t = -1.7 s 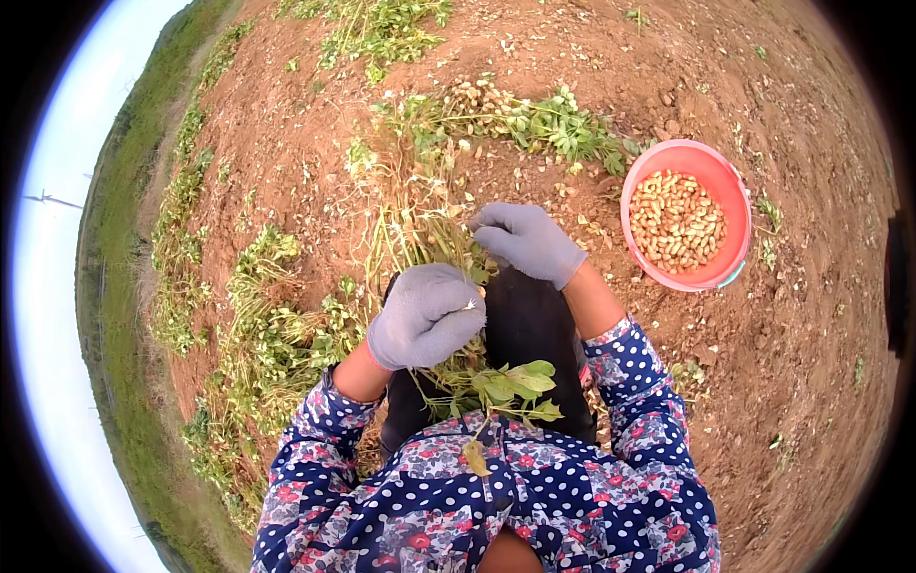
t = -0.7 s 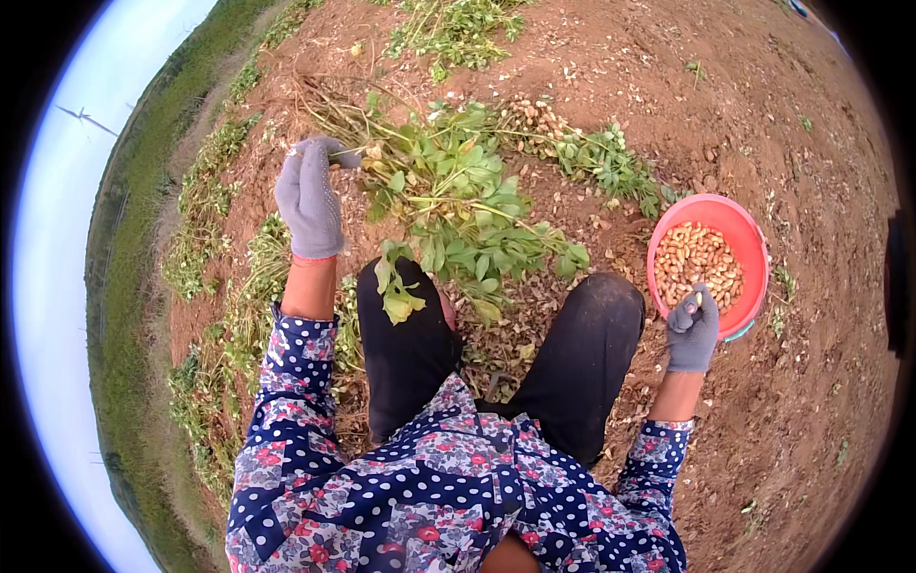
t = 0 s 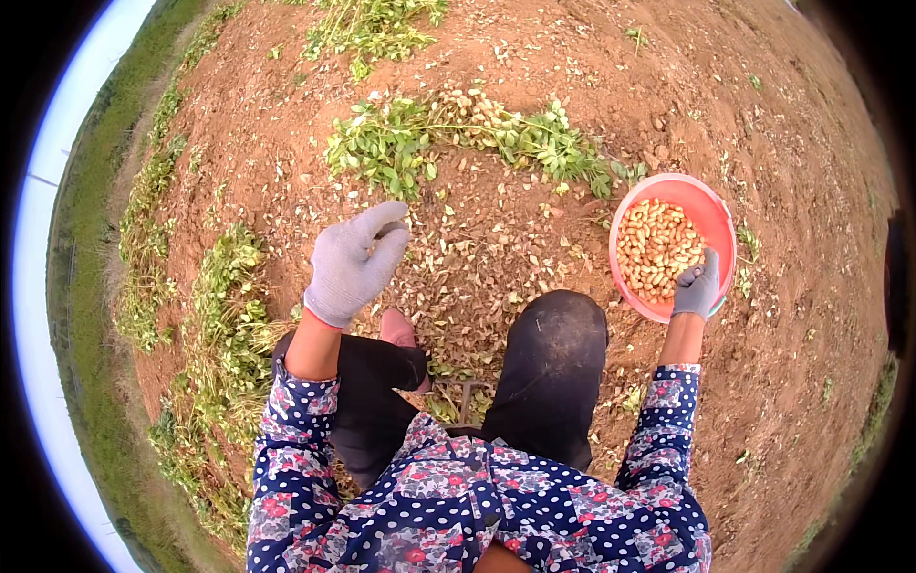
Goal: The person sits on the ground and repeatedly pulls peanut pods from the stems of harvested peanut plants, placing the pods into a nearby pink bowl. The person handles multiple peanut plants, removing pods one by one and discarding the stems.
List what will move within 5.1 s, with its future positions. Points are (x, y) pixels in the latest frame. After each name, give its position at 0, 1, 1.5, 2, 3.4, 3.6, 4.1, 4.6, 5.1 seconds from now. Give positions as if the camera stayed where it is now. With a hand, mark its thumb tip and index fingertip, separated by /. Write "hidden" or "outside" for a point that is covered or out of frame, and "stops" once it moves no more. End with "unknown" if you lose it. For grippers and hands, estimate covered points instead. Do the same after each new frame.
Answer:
peanut plant bunch with many pods: (522, 133) (471, 121) (462, 131) (484, 264) (443, 214) (484, 242) (524, 284) (528, 311) (486, 252)
left hand: (393, 237)/(392, 213) (441, 298)/(444, 275) (408, 209)/(387, 172) (461, 311)/(450, 315) (409, 186)/(411, 177) (498, 253)/(482, 218) (525, 298)/(518, 263) (486, 317)/(474, 280) (469, 334)/(467, 320)
right hand: (709, 251)/(705, 253) (455, 84)/(460, 83) (479, 60)/(470, 67) (550, 136)/(542, 137) (453, 250)/(446, 232) (492, 243)/(474, 227) (554, 275)/(530, 259) (568, 273)/(532, 257) (540, 273)/(512, 256)

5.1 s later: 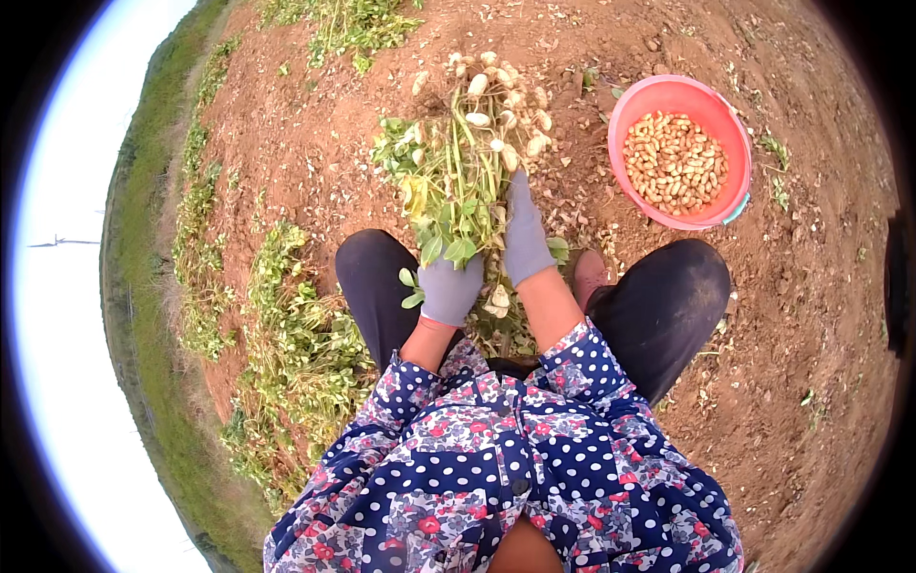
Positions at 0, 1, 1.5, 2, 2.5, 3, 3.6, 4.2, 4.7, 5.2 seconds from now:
peanut plant bunch with many pods: (469, 172) (443, 289) (458, 248) (445, 236) (447, 251) (452, 254) (462, 258) stops
peanut pod: hidden hidden hidden hidden hidden hidden hidden hidden (487, 183) (578, 117)
left hand: (475, 256)/(470, 243) (420, 357)/(421, 333) (423, 325)/(413, 317) (424, 152)/(424, 130) (450, 179)/(457, 140) (457, 170)/(456, 169) (465, 170)/(472, 160) (435, 150)/(446, 146) (466, 169)/(472, 159) (459, 168)/(465, 157)
right hand: (524, 181)/(505, 178) (452, 356)/(447, 335) (484, 330)/(481, 291) (508, 183)/(512, 166) (469, 183)/(471, 168) (478, 178)/(490, 179) (466, 168)/(487, 164) (682, 139)/(660, 116) (484, 187)/(493, 173) (580, 99)/(554, 116)

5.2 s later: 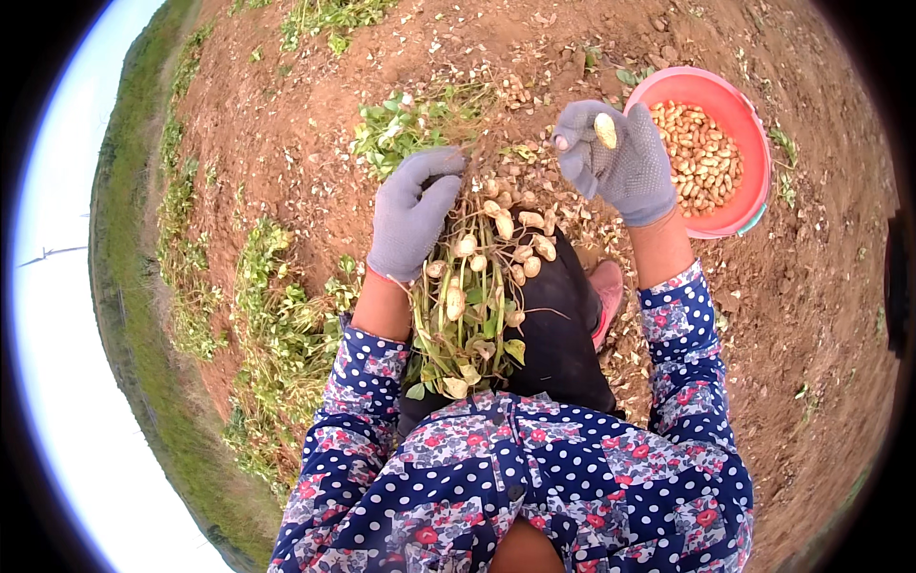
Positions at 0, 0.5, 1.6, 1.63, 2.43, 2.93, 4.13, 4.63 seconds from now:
peanut plant bunch with many pods: (467, 289) (465, 291) (468, 291) (468, 291) (470, 302) (467, 298) (463, 304) (470, 315)
peanut pod: hidden hidden hidden hidden (509, 192) (543, 178) hidden hidden
left hand: (457, 182)/(463, 168) (467, 191)/(477, 163) (415, 187)/(418, 164) (406, 197)/(406, 172) (492, 213)/(488, 205) (467, 208)/(472, 199) (429, 247)/(422, 232) (505, 245)/(508, 219)
right hand: (608, 107)/(576, 128) (488, 205)/(493, 187) (691, 133)/(697, 126) (694, 131)/(702, 120) (496, 199)/(503, 186) (507, 185)/(500, 156) (497, 240)/(484, 210) (516, 218)/(517, 202)

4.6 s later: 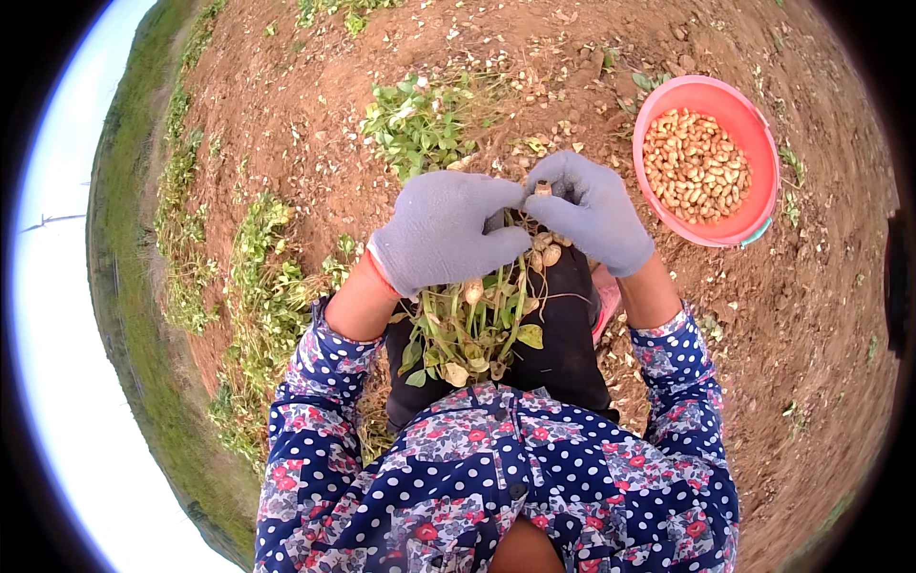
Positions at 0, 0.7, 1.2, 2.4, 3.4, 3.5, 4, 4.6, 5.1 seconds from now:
peanut plant bunch with many pods: (475, 298) (471, 281) (475, 288) (477, 275) (489, 287) (488, 288) (490, 268) (470, 253) (463, 252)
peanut pod: hidden hidden hidden hidden (521, 237) (522, 241) (635, 243) hidden hidden
left hand: (515, 230)/(520, 205) (469, 163)/(490, 148) (491, 231)/(505, 211) (473, 205)/(483, 188) (487, 253)/(488, 217) (502, 265)/(504, 231) (460, 261)/(461, 228) (537, 293)/(555, 260) (522, 299)/(519, 297)
right hand: (528, 204)/(529, 188) (651, 130)/(614, 120) (548, 229)/(533, 235) (612, 129)/(598, 132) (511, 248)/(503, 226) (515, 254)/(504, 227) (669, 220)/(636, 206) (542, 287)/(551, 274) (573, 330)/(571, 341)

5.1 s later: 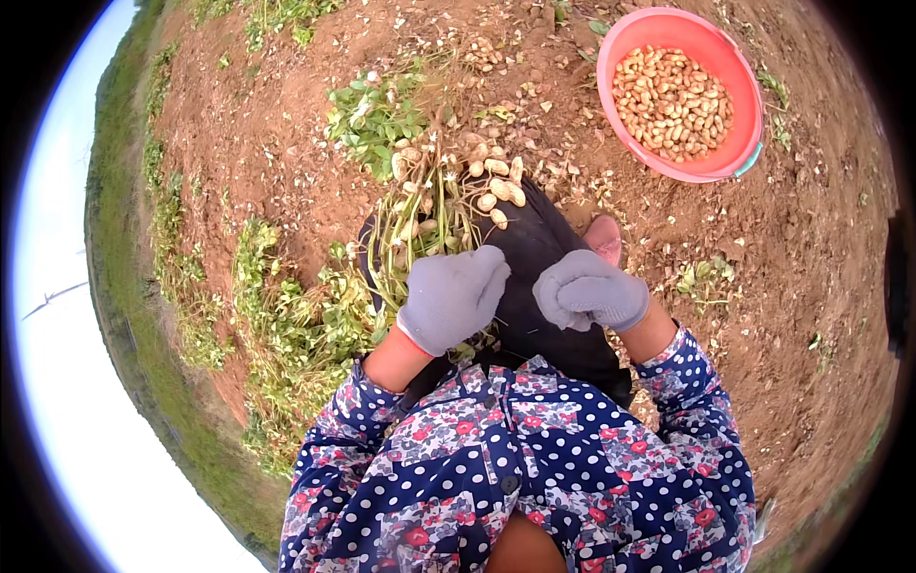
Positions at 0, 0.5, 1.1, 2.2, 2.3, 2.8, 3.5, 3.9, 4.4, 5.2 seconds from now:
peanut plant bunch with many pods: (429, 236) (433, 240) (450, 247) (440, 264) (440, 264) (446, 273) (432, 263) (439, 258) (434, 258) (434, 271)
left hand: (503, 273)/(499, 271) (467, 249)/(472, 213) (461, 186)/(458, 186) (435, 203)/(452, 202) (437, 204)/(452, 202) (486, 211)/(489, 193) (440, 197)/(452, 205) (426, 231)/(444, 226) (425, 220)/(442, 216) (464, 249)/(463, 249)
right hand: (559, 296)/(562, 309) (667, 106)/(630, 88) (478, 176)/(470, 161) (462, 229)/(463, 183) (465, 228)/(462, 190) (499, 208)/(507, 197) (522, 371)/(530, 375) (712, 121)/(684, 102) (461, 254)/(467, 200) (490, 257)/(468, 234)

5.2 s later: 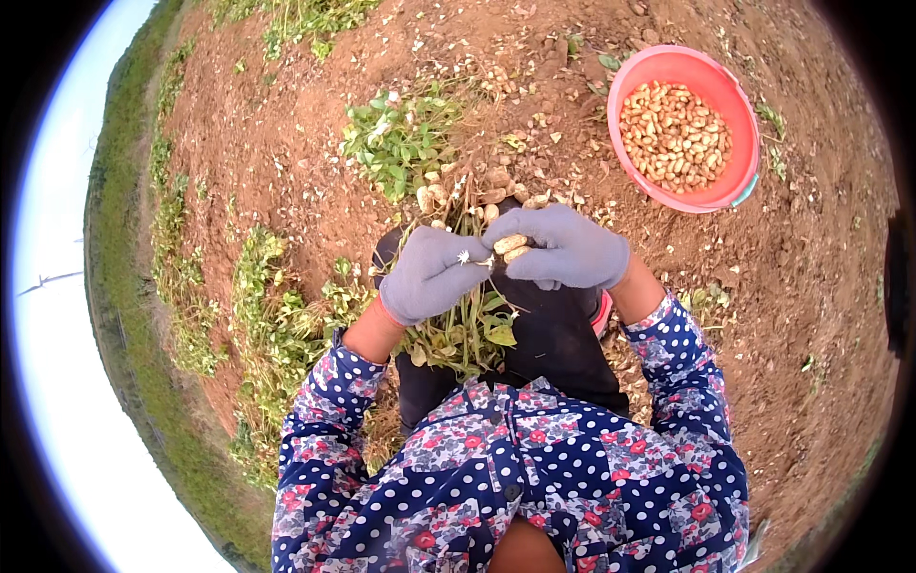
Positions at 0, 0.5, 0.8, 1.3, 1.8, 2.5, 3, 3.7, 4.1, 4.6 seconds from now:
peanut plant bunch with many pods: (458, 286) (456, 275) (457, 276) (457, 276) (458, 273) (476, 266) (455, 268) (445, 283) stops
left hand: (487, 268)/(485, 268) (471, 264)/(481, 265) (479, 252)/(475, 259) (498, 252)/(495, 249) (462, 269)/(464, 274) (467, 242)/(473, 185) (480, 256)/(483, 260) (464, 228)/(474, 211) (486, 244)/(494, 209) (503, 263)/(488, 269)
right hand: (511, 277)/(490, 254) (592, 169)/(569, 162) (483, 225)/(482, 205) (503, 247)/(513, 250) (658, 137)/(617, 128) (532, 219)/(539, 204) (578, 152)/(550, 171) (605, 222)/(574, 231) (520, 254)/(502, 213) (519, 274)/(519, 286)

